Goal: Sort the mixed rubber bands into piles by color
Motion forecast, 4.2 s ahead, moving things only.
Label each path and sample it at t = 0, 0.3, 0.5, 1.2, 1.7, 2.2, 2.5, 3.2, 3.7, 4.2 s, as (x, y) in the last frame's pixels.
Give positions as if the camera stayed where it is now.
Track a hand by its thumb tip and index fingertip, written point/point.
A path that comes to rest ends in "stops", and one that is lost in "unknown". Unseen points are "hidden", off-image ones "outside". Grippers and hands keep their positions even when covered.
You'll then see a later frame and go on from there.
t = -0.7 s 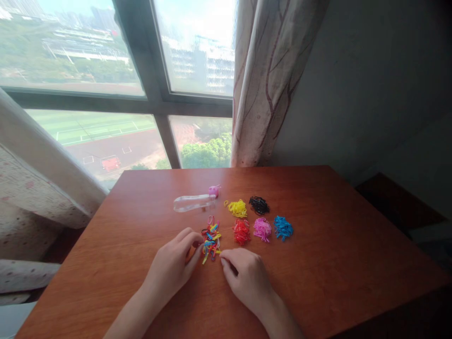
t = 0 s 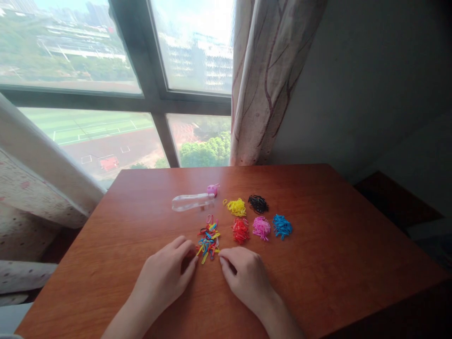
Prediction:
yellow rubber band: (200, 250) (199, 247) (211, 228) (230, 204) hidden hidden hidden hidden hidden hidden
left hand: (193, 257)/(193, 261) (192, 250)/(194, 255) (204, 236)/(205, 237) (227, 207)/(226, 210) (205, 230)/(204, 232) (197, 254)/(199, 257) (198, 255)/(200, 258) (200, 266)/(203, 270) (196, 258)/(200, 262) (197, 261)/(203, 261)
right hand: (226, 259)/(219, 262) (226, 259)/(218, 262) (225, 260)/(218, 262) (226, 261)/(218, 261) (225, 259)/(218, 261) (222, 258)/(218, 257) (214, 254)/(218, 254) (221, 256)/(216, 260) (219, 260)/(214, 263) (218, 263)/(214, 266)

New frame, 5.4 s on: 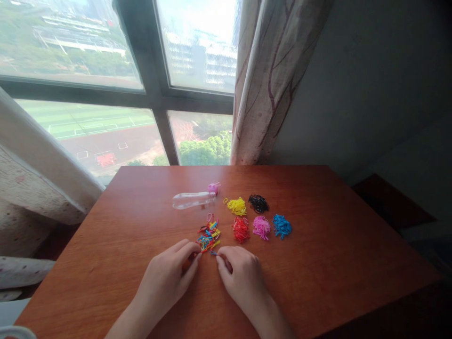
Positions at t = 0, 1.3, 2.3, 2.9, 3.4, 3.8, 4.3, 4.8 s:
red rubber band: (203, 250) (204, 250) (239, 225) hidden hidden hidden hidden hidden
left hand: (196, 257)/(201, 258) (198, 255)/(201, 255) (234, 227)/(233, 231) (194, 234)/(198, 227) (197, 245)/(201, 247) (198, 246)/(202, 249) (193, 247)/(198, 250) (197, 246)/(203, 249)
right hand: (223, 258)/(220, 265) (251, 244)/(247, 244) (234, 263)/(228, 268) (232, 261)/(228, 265) (224, 252)/(219, 254) stops

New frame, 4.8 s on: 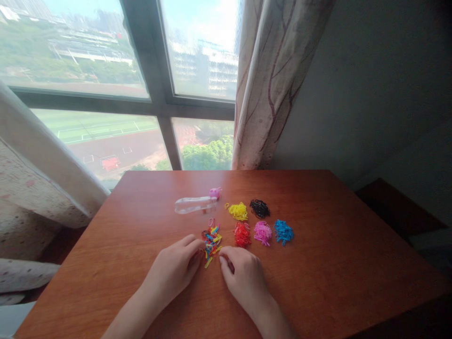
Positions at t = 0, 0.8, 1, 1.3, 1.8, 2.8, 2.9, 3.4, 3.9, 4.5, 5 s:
yellow rubber band: (207, 247) (207, 244) (217, 229) (233, 207) hidden hidden hidden hidden hidden hidden hidden
blue rubber band: hidden hidden hidden hidden hidden hidden hidden hidden (204, 247) (216, 260) (245, 246)
left hand: (198, 252)/(204, 255) (200, 247)/(203, 248) (211, 233)/(211, 234) (228, 209)/(227, 213) (225, 214)/(225, 216) (196, 249)/(199, 252) (196, 250)/(200, 253) (200, 249)/(201, 254) (199, 250)/(203, 253) (204, 267)/(214, 271) (201, 263)/(205, 268)
right hand: (226, 259)/(219, 260) (226, 260)/(219, 261) (225, 260)/(219, 262) (225, 260)/(217, 259) (225, 261)/(218, 260) (226, 261)/(219, 262) (226, 260)/(219, 262) (226, 260)/(219, 262) (226, 261)/(220, 263) (222, 263)/(213, 256) (252, 252)/(246, 249)

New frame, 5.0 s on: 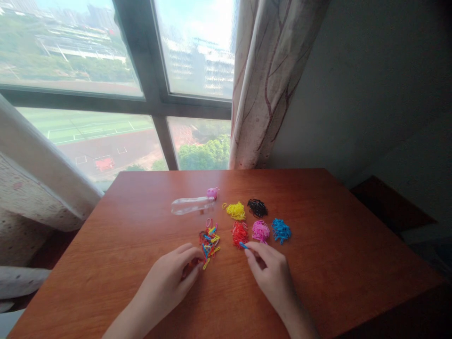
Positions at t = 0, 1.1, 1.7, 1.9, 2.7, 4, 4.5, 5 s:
yellow rubber band: (206, 264) (206, 265) (208, 265) (209, 255) (232, 208) hidden hidden hidden
left hand: (199, 265)/(204, 269) (198, 269)/(196, 274) (198, 268)/(201, 275) (201, 259)/(203, 264) (228, 208)/(227, 211) (204, 234)/(207, 233) (201, 250)/(204, 252) (204, 247)/(204, 255)
right hand: (251, 251)/(244, 249) (256, 248)/(250, 248) (229, 263)/(222, 267) (229, 264)/(223, 270) stops

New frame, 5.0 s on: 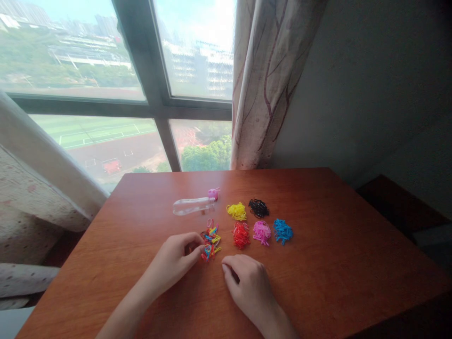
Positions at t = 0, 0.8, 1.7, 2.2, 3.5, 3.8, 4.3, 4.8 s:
yellow rubber band: (208, 245) (212, 240) (236, 204) hidden hidden hidden hidden hidden
blue rubber band: hidden hidden hidden hidden (208, 254) (218, 253) (287, 233) (284, 232)
left hand: (205, 247)/(205, 255) (208, 245)/(208, 246) (231, 205)/(232, 209) (225, 212)/(224, 212) (199, 257)/(203, 262) stops
right hand: (230, 266)/(223, 271) (229, 267)/(223, 272) (229, 267)/(222, 270) (229, 267)/(222, 271) (217, 258)/(210, 257) (227, 256)/(221, 258) (292, 234)/(291, 234) (289, 234)/(288, 232)

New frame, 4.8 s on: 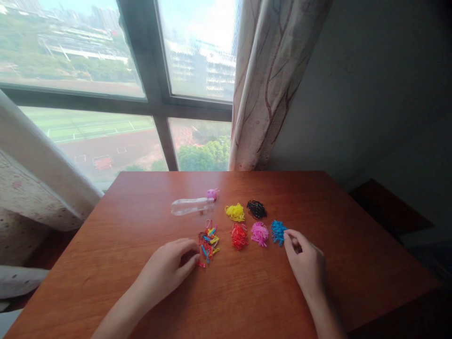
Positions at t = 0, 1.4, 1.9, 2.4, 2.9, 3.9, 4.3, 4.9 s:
red rubber band: (202, 264) (206, 256) (239, 232) hidden hidden hidden hidden hidden
blue rubber band: hidden hidden hidden hidden (207, 259) (208, 261) (206, 256) (286, 236)
left hand: (197, 256)/(201, 262) (200, 259)/(205, 262) (231, 237)/(234, 240) (222, 236)/(224, 239) (194, 246)/(200, 248) (195, 252)/(202, 255) stops
right hand: (287, 235)/(285, 234) (228, 265)/(222, 269) (228, 267)/(223, 272) (228, 268)/(221, 273) (228, 267)/(220, 271) (212, 270)/(213, 273) (215, 263)/(213, 271) (291, 239)/(293, 240)

